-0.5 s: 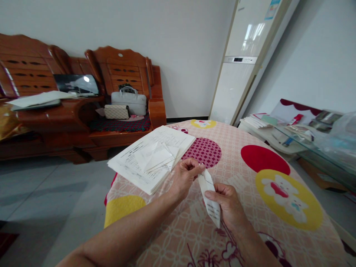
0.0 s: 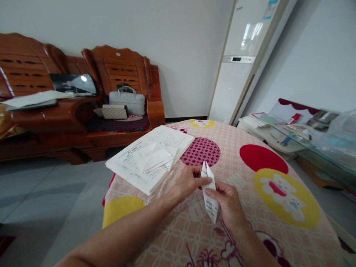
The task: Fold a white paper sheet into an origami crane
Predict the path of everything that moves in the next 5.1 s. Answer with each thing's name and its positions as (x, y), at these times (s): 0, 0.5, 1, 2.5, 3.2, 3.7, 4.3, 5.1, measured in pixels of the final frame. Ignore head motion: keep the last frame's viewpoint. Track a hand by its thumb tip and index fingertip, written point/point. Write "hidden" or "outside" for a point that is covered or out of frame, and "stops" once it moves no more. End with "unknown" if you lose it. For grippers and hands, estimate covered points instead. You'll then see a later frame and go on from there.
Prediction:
folded white origami paper: (210, 193) (209, 195) (209, 194) (208, 191) (216, 185) (212, 185) (207, 192) (207, 192)
left hand: (213, 181)/(211, 182) (209, 175)/(206, 179) (198, 160)/(198, 163) (206, 172)/(203, 173) (212, 178)/(207, 183) (212, 178)/(207, 183) (204, 185)/(203, 179) (200, 195)/(210, 190)
right hand: (207, 190)/(206, 191) (205, 191)/(208, 197) (205, 192)/(209, 198) (204, 190)/(209, 196) (215, 181)/(212, 185) (214, 181)/(212, 189) (213, 189)/(212, 180) (215, 196)/(207, 184)

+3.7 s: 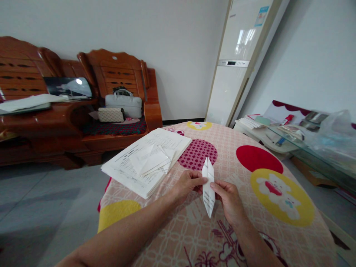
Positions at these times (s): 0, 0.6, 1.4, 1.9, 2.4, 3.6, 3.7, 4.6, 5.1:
folded white origami paper: (209, 187) (204, 194) (204, 194) (204, 195) (204, 195) (205, 193) stops
left hand: (209, 179)/(204, 185) (201, 187)/(201, 181) (198, 197)/(207, 192) (198, 201)/(207, 192) (201, 195)/(203, 198) (202, 181)/(202, 183) (202, 181)/(201, 183) (202, 184)/(204, 182) (202, 183)/(201, 177)
right hand: (211, 183)/(209, 191) (210, 190)/(209, 182) (212, 198)/(205, 186) (212, 197)/(205, 196) (212, 197)/(210, 203) (210, 186)/(212, 193) (211, 186)/(212, 193) (211, 185)/(214, 194) (209, 184)/(210, 192)

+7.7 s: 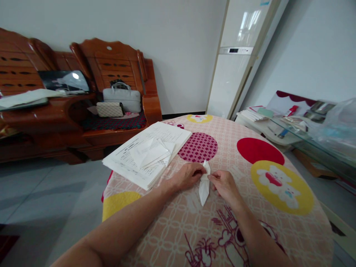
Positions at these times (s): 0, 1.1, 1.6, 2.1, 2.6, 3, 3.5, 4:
folded white origami paper: (205, 183) (213, 172) (207, 184) (205, 191) (205, 177) stops
left hand: (199, 176)/(207, 175) (208, 172)/(204, 169) (202, 177)/(203, 181) (200, 190)/(197, 192) (202, 185)/(200, 189) (201, 182)/(197, 185) (199, 181)/(197, 183) (198, 181)/(197, 183)
right hand: (210, 176)/(209, 180) (216, 174)/(210, 170) (213, 179)/(207, 183) (210, 191)/(210, 196) (210, 186)/(213, 194) (209, 183)/(211, 191) (208, 183)/(210, 188) (208, 182)/(209, 187)

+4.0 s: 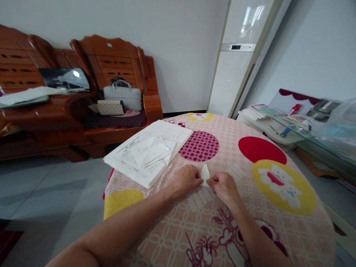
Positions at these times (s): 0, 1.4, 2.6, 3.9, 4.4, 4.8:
folded white origami paper: (205, 175) (206, 177) (206, 174) (214, 167) stops
left hand: (199, 179)/(198, 181) (200, 181)/(203, 178) (202, 184)/(202, 176) (208, 169)/(209, 165) (209, 172)/(210, 164) (210, 173)/(207, 170)
right hand: (209, 180)/(210, 186) (213, 185)/(211, 186) (207, 184)/(209, 181) (213, 174)/(212, 183) stops

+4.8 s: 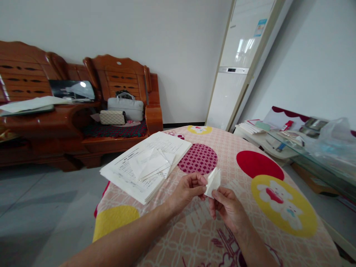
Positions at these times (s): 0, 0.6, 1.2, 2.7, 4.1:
left hand: (210, 189)/(206, 186) (209, 188)/(208, 190) (208, 189)/(205, 190) (210, 191)/(210, 194) (212, 193)/(208, 194)

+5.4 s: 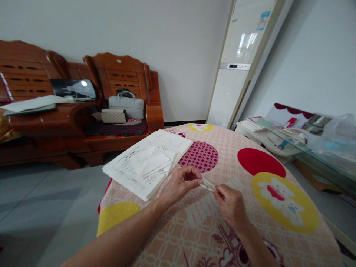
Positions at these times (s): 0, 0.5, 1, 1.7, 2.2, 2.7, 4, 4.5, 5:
folded white origami paper: (208, 185) (207, 185) (209, 183) (213, 185) (211, 189) (209, 183) (213, 179) (209, 179) (210, 182)
left hand: (204, 181)/(201, 181) (204, 184)/(203, 179) (205, 183)/(203, 179) (212, 192)/(205, 196) (213, 196)/(207, 199) (210, 188)/(207, 190) (210, 182)/(211, 181) (207, 177)/(210, 185) (208, 183)/(206, 194)
right hand: (218, 192)/(216, 198) (215, 194)/(218, 202) (209, 194)/(213, 201) (208, 195)/(208, 200) (207, 196)/(211, 203) (210, 192)/(212, 200) (211, 188)/(208, 186) (213, 187)/(207, 184) (213, 187)/(209, 187)

